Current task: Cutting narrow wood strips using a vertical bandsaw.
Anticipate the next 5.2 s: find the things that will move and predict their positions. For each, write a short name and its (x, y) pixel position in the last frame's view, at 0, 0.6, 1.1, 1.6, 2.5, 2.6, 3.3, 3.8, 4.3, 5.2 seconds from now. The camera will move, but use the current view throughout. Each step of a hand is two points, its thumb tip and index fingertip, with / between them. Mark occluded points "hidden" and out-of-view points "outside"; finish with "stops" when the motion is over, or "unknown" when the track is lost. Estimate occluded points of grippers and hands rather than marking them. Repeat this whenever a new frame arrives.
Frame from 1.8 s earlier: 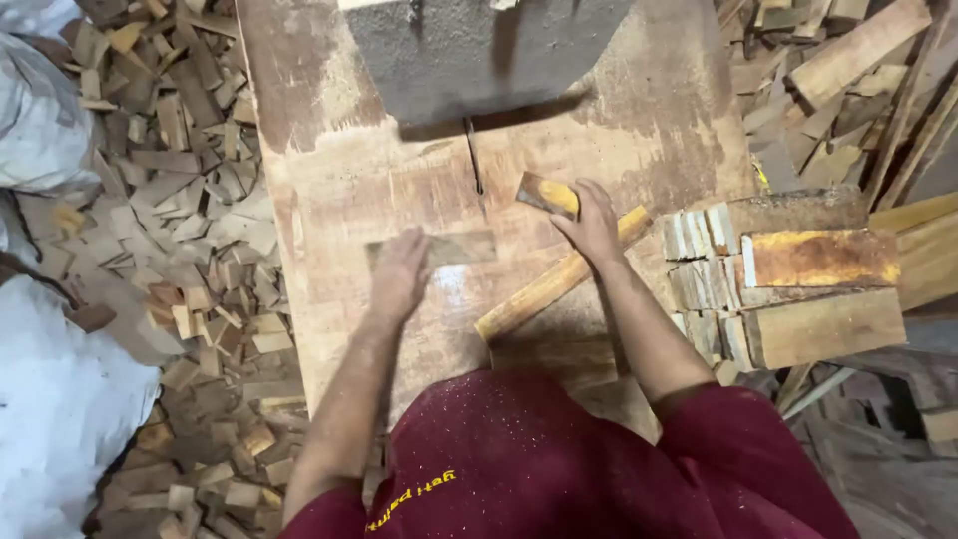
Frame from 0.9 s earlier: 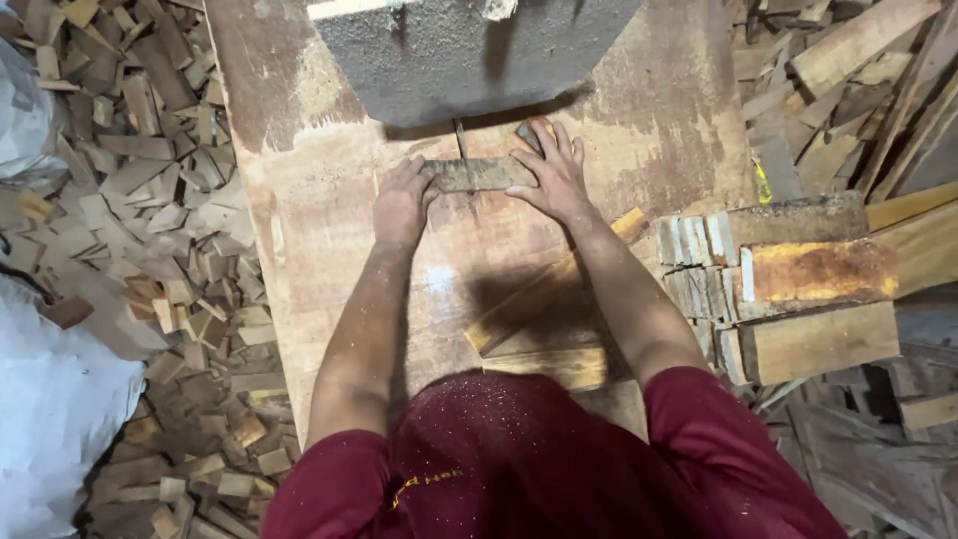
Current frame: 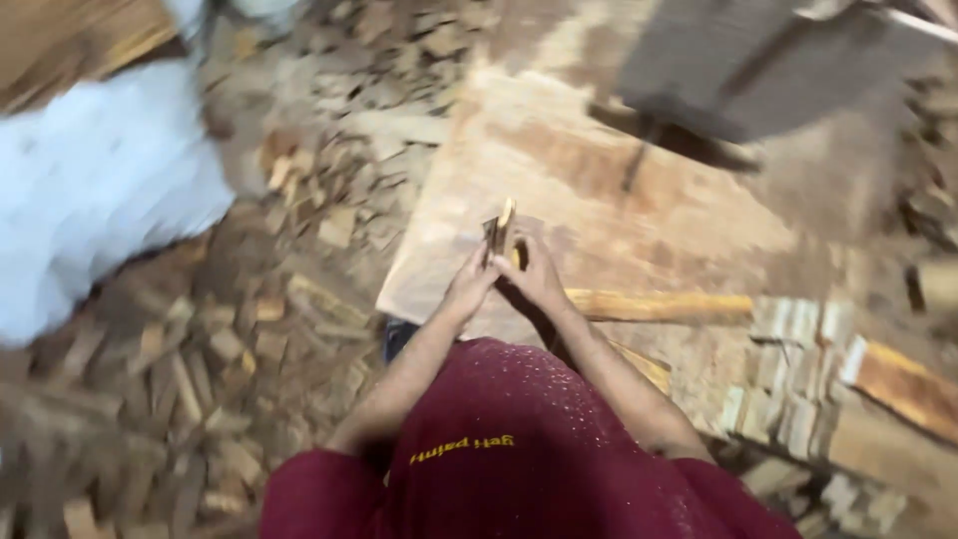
short grey-brown wood strip: (498, 235) (449, 289) (465, 313) (432, 332) hidden hidden hidden hidden hidden hidden
small yellow block with dark end: (518, 255) (466, 311) (481, 343) (456, 365) hidden hidden hidden hidden hidden hidden
long yellow-orange wood strip: (651, 307) (651, 307) (651, 307) (651, 307) (662, 302) (660, 308) (421, 324) (241, 239) hidden hidden
left hand: (502, 266)/(495, 240) (452, 312)/(469, 307) (449, 323)/(447, 317) (436, 365)/(432, 339) (451, 370)/(455, 345) (461, 374)/(465, 348) (393, 338)/(415, 326) (263, 292)/(286, 285) (279, 275)/(289, 274) (264, 226)/(273, 228)
right hand: (494, 265)/(504, 240) (468, 311)/(476, 278) (475, 336)/(475, 305) (442, 360)/(436, 318) (592, 311)/(592, 291) (622, 325)/(631, 293) (437, 350)/(424, 304) (273, 249)/(266, 211) (41, 60)/(18, 27) (295, 233)/(303, 240)

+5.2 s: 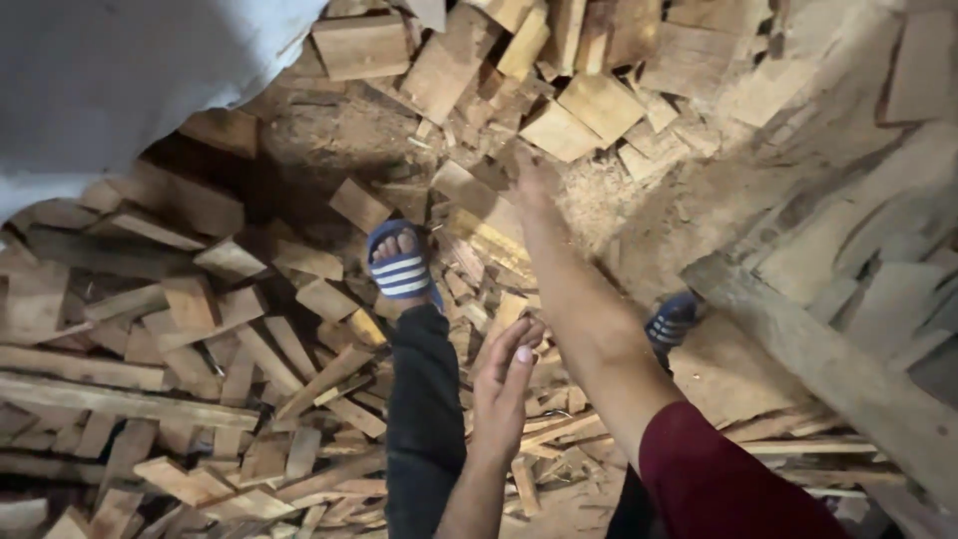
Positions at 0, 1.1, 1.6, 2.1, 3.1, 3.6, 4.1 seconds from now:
short pale wood stick: hidden (504, 257) (524, 218) (575, 231) hidden hidden hidden
long weathered grey-brown strip: hidden hidden hidden hidden (673, 444) outside outside
left hand: (525, 350)/(527, 322) (490, 329)/(482, 305) (489, 321)/(481, 292) (478, 317)/(469, 288) (495, 405)/(502, 379) outside outside
right hand: (515, 144)/(515, 155) (525, 322)/(547, 297) (519, 238)/(546, 206) (563, 230)/(578, 220) (712, 417)/(671, 398) outside outside

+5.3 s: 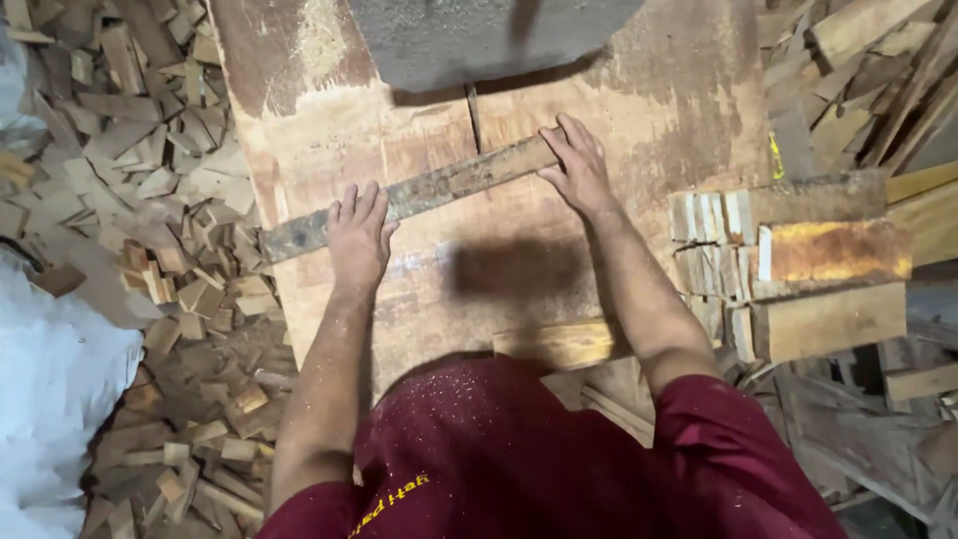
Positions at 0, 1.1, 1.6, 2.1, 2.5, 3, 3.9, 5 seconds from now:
long weathered grey-brown strip: (419, 195) (429, 288) (430, 193) (418, 143) (414, 109) (391, 175) (472, 152) (484, 200)
small brown wood offcuts: hidden hidden hidden hidden hidden (532, 149) (598, 143) (653, 219)
left hand: (396, 223)/(382, 191) (457, 311)/(451, 266) (451, 210)/(449, 168) (439, 162)/(439, 120) (431, 119)/(435, 81) (448, 177)/(439, 147) (446, 175)/(435, 142) (462, 217)/(452, 184)
right hand: (541, 173)/(550, 126) (510, 297)/(512, 252) (519, 196)/(518, 148) (510, 149)/(512, 99) (506, 117)/(511, 63) (520, 163)/(536, 117) (519, 168)/(527, 124) (514, 223)/(515, 184)

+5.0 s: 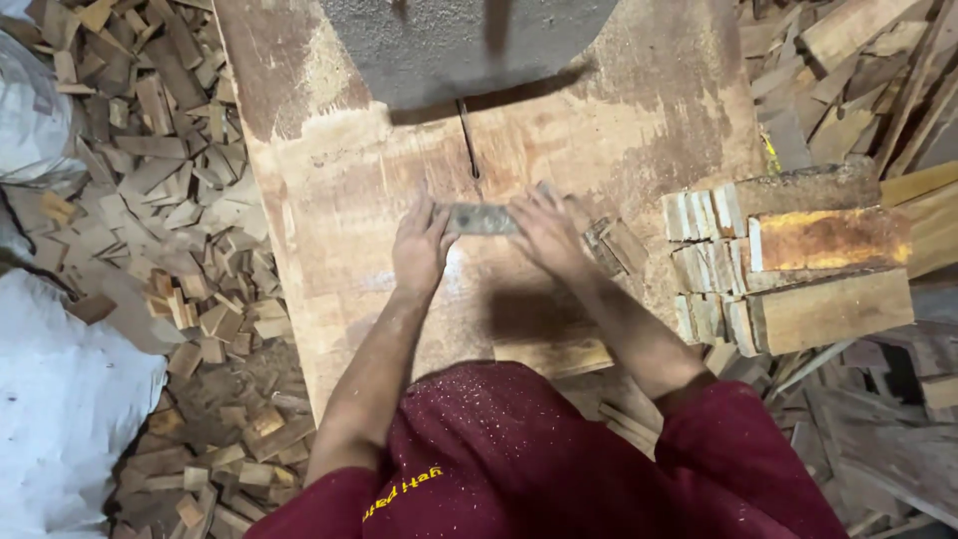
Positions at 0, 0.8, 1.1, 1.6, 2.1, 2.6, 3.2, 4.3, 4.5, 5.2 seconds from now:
long weathered grey-brown strip: (479, 220) (457, 235) (441, 301) (421, 311) (422, 301) (429, 312) (302, 369) hidden hidden hidden
small brown wood offcuts: (615, 246) (615, 246) (615, 246) (624, 229) (611, 200) (540, 270) (243, 368) hidden hidden hidden
small grey wood block: (551, 199) (580, 194) (580, 194) (580, 194) (574, 194) (529, 243) (301, 336) hidden hidden hidden
left hand: (458, 236)/(447, 206) (447, 249)/(442, 228) (421, 309)/(421, 298) (397, 321)/(401, 308) (400, 312)/(402, 298) (413, 326)/(414, 308) (290, 386)/(289, 361) (127, 322)/(78, 322) (266, 469)/(256, 470) (404, 512)/(401, 502)
right hand: (509, 241)/(507, 204) (529, 246)/(531, 224) (587, 245)/(585, 228) (597, 265)/(615, 225) (580, 173)/(589, 143) (532, 274)/(547, 212) (332, 365)/(296, 322) (596, 213)/(610, 187) (492, 253)/(500, 228) (269, 401)/(252, 385)

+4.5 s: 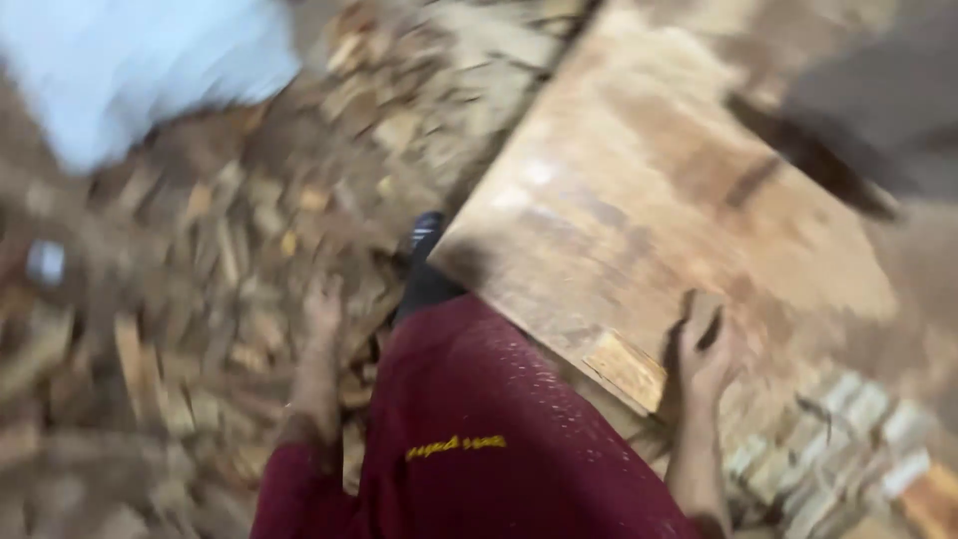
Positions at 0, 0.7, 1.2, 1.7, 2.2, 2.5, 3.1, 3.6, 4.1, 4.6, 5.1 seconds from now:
long tan wood slat: hidden (228, 384) (228, 384) (228, 384) (228, 384) (228, 384) (204, 337) (195, 335) (186, 340) (168, 347) (208, 335)
left hand: (338, 277)/(324, 268) (393, 405)/(389, 394) (436, 486)/(436, 485) (409, 443)/(408, 436) (406, 399)/(413, 395) (347, 369)/(360, 358) (303, 382)/(310, 382) (310, 374)/(316, 373) (304, 370)/(310, 368) (295, 368)/(301, 368) (305, 369)/(307, 369)
right hand: (691, 320)/(716, 311) (451, 256)/(445, 230) (501, 360)/(505, 346) (537, 375)/(546, 368) (424, 377)/(436, 368) (343, 334)/(356, 320) (334, 363)/(342, 350) (308, 332)/(318, 336) (288, 335)/(292, 334) (269, 353)/(278, 355) (344, 340)/(343, 336)

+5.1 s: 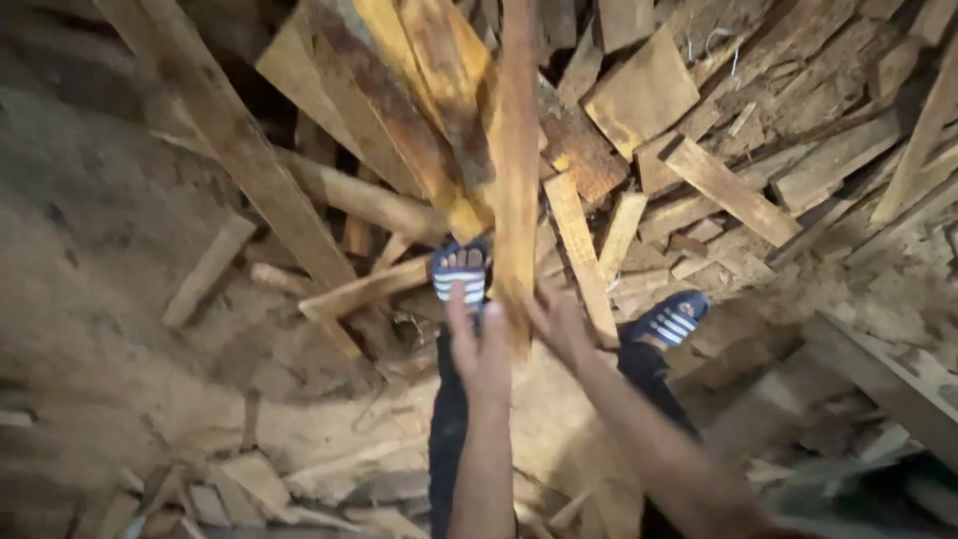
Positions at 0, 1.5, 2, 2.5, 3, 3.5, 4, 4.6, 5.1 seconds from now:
long tan wood slat: (516, 165) outside outside outside outside outside outside outside outside
tapered orange strip with bark: (397, 112) (598, 471) outside outside outside outside outside outside outside
left hand: (463, 313)/(447, 285) (570, 513)/(582, 504) outside outside outside outside outside outside outside
right hand: (521, 296)/(519, 276) outside outside outside outside outside outside outside outside

